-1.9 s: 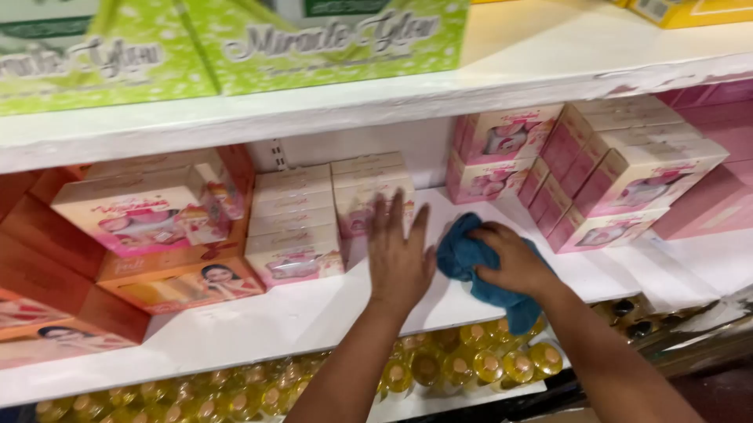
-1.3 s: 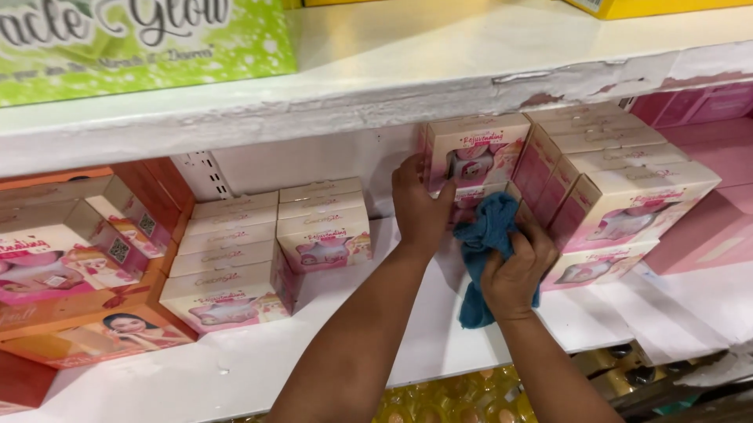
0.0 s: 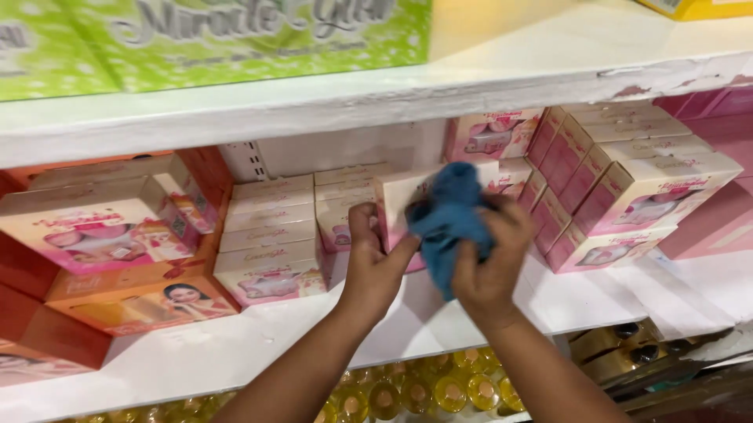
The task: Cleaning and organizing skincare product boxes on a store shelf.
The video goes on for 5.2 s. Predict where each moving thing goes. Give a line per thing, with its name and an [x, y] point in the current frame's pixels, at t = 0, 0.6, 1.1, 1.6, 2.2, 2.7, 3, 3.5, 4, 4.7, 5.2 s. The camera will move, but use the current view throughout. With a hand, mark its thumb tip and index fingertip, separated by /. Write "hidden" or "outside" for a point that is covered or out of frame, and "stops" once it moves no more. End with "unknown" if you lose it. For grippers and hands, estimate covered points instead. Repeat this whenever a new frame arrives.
blue cleaning cloth: [451, 226] [314, 247] [178, 309] [67, 375] [104, 326] [241, 295] [340, 264] [298, 290] [268, 378] [285, 382] [416, 258]
pink and cream Rejuvenating set box: [429, 211] [332, 278] [264, 312] [218, 324] [230, 293] [227, 269] [231, 302] [260, 323] [232, 261] [256, 281] [247, 283]
left hand: [415, 236]/[388, 207] [356, 290]/[319, 232] [297, 318]/[273, 246] [260, 328]/[241, 253] [247, 290]/[255, 262] [287, 307]/[266, 262] [272, 346]/[256, 257] [243, 288]/[249, 236] [202, 271]/[231, 253] [233, 269]/[237, 239] [227, 286]/[217, 259]
right hand: [467, 236]/[484, 210] [390, 224]/[388, 184] [328, 223]/[330, 213] [264, 255]/[270, 237] [283, 282]/[273, 247] [334, 287]/[363, 238] [395, 217]/[400, 200] [383, 241]/[386, 212] [360, 283]/[329, 277] [375, 274]/[346, 265] [429, 230]/[437, 215]

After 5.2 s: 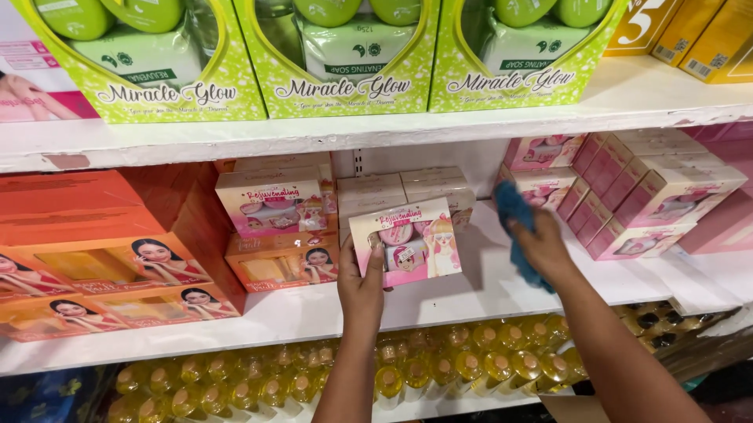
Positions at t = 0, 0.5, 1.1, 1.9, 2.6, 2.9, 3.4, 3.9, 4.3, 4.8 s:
blue cleaning cloth: [520, 235] [477, 237] [477, 237] [477, 237] [477, 237] [509, 250] [575, 224] [603, 208] [604, 206] [595, 208]
pink and cream Rejuvenating set box: [405, 243] [412, 207] [373, 168] [368, 171] [371, 164] stops
pink and cream Rejuvenating set box: [541, 188] [541, 188] [541, 188] [541, 188] [541, 188] [541, 188] [541, 188] [541, 188] [543, 204] [519, 229]
left hand: [378, 248]/[361, 230] [389, 213]/[363, 187] [402, 241]/[376, 214] [403, 239]/[375, 213] [403, 236]/[379, 217] [442, 244]/[434, 217] [528, 253]/[541, 224] [522, 206]/[528, 180] [524, 206]/[534, 187] [519, 243]/[503, 202]
right hand: [515, 219]/[517, 209] [436, 212]/[443, 174] [395, 166]/[405, 146] [397, 156]/[401, 162] [439, 190]/[447, 163] [500, 274]/[495, 247] [553, 239]/[567, 229] [570, 227]/[587, 222] [567, 229]/[587, 220] [566, 233]/[581, 224]

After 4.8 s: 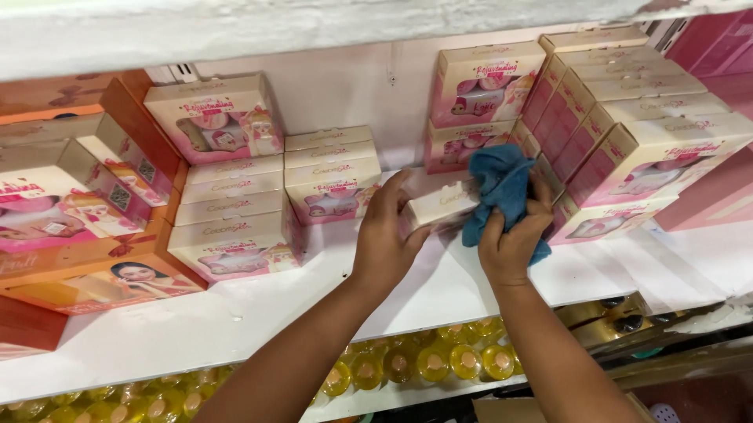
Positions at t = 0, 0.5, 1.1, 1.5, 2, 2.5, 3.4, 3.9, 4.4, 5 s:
blue cleaning cloth: [502, 194] [298, 240] hidden hidden hidden hidden outside hidden outside [55, 354]
pink and cream Rejuvenating set box: [441, 206] [432, 224] [350, 243] [267, 269] [252, 295] [218, 264] [316, 261] [277, 218] [289, 239] [326, 259]
left hand: [430, 229]/[405, 172] [391, 266]/[384, 235] [308, 234]/[299, 194] [199, 276]/[200, 238] [166, 304]/[178, 268] [163, 286]/[160, 250] [253, 304]/[258, 263] [244, 275]/[238, 248] [234, 274]/[239, 241] [270, 282]/[298, 256]
right hand: [500, 210]/[518, 198] [372, 257]/[366, 242] [292, 232]/[283, 177] [267, 264]/[219, 225] [311, 234]/[293, 198] [172, 320]/[172, 240] [425, 224]/[392, 191] [282, 290]/[293, 269] [376, 223]/[355, 194] [390, 220]/[359, 195]

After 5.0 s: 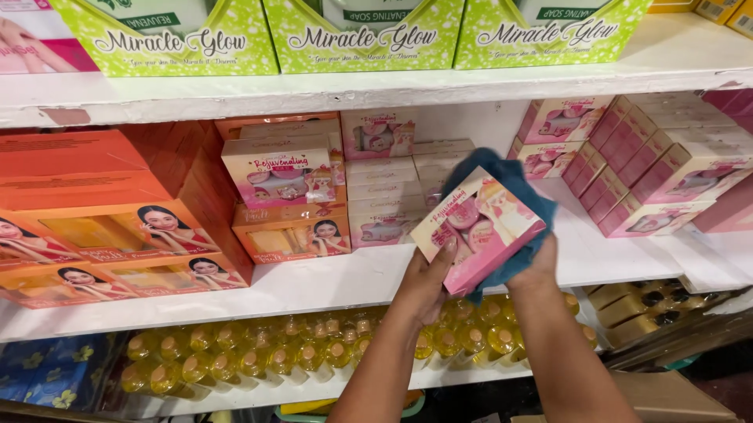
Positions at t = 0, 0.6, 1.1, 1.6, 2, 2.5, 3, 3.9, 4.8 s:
blue cleaning cloth: [508, 217] [493, 208] [548, 232] [554, 238] [579, 234] [579, 234] [579, 234] [565, 237] [657, 147]
pink and cream Rejuvenating set box: [476, 231] [471, 267] [474, 280] [460, 254] [476, 215] [453, 194] [451, 202] [437, 198] [437, 198]
pink and cream Rejuvenating Kojic box: [565, 120] [565, 120] [565, 120] [565, 120] [565, 120] [565, 120] [565, 120] [565, 120] [591, 129]
left hand: [449, 241]/[450, 230] [432, 254]/[449, 248] [441, 257]/[438, 251] [446, 260]/[419, 220] [457, 227]/[436, 183] [425, 237]/[409, 192] [422, 239]/[409, 192] [424, 238]/[407, 194] [537, 165]/[526, 132]
right hand: [529, 205]/[502, 187] [527, 219]/[502, 215] [563, 215]/[539, 201] [544, 221]/[543, 193] [495, 219]/[492, 186] [470, 201]/[479, 172] [468, 204]/[469, 179] [500, 234]/[524, 206] [587, 166]/[609, 160]

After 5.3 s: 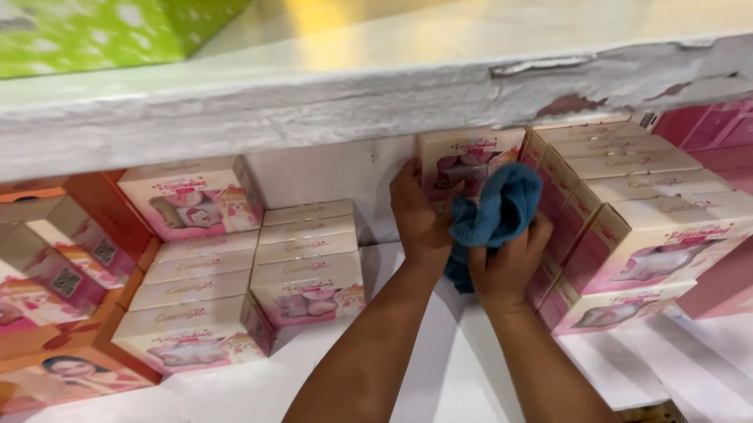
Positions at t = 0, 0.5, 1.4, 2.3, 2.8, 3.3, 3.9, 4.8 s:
blue cleaning cloth: [494, 221] [497, 217] [328, 336] hidden hidden outside [174, 386] [196, 374]
pink and cream Rejuvenating Kojic box: [468, 165] [476, 155] [356, 276] outside outside outside outside [71, 362]
left hand: [463, 184]/[414, 157] [461, 173]/[420, 136] [380, 282]/[350, 235] [161, 372]/[171, 310] [27, 404]/[56, 336] [46, 385]/[74, 337] [63, 369]/[92, 322] [102, 341]/[115, 286]
right hand: [476, 229]/[506, 205] [486, 228]/[515, 212] [397, 334]/[436, 257] [168, 321]/[176, 293] [117, 350]/[128, 308] [212, 358]/[223, 302] [279, 316]/[302, 286] [266, 305]/[279, 281]

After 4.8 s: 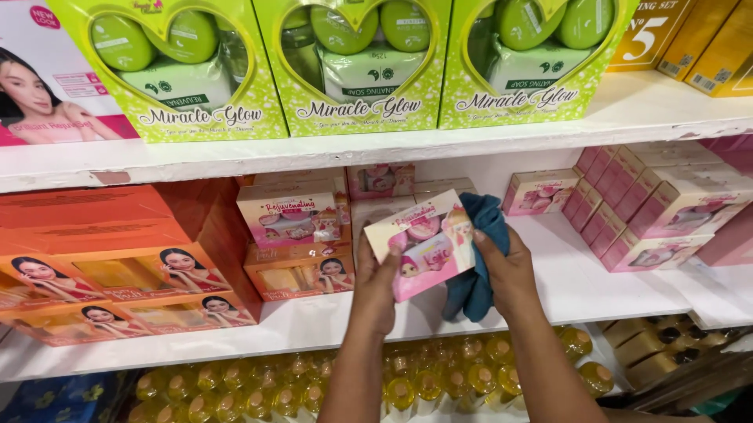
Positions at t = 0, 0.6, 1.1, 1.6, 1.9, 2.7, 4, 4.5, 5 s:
blue cleaning cloth: [480, 253] [453, 247] [466, 287] [441, 306] [482, 267] [480, 250] [480, 250] [542, 264] [611, 233]
pink and cream Rejuvenating Kojic box: [421, 244] [436, 246] [423, 242] [439, 256] [412, 251] [417, 233] [390, 186] [387, 192] [387, 192]
left hand: [396, 246]/[372, 223] [395, 240]/[407, 232] [386, 241]/[394, 234] [400, 246]/[397, 232] [384, 242]/[371, 233] [400, 237]/[365, 219] [402, 254]/[392, 239] [475, 252]/[470, 225] [537, 236]/[540, 210]
right hand: [480, 233]/[477, 223] [482, 226]/[452, 218] [498, 244]/[466, 232] [472, 253]/[439, 245] [509, 245]/[486, 231] [438, 243]/[441, 204] [415, 199]/[436, 184] [510, 271]/[519, 238] [566, 260]/[574, 238]

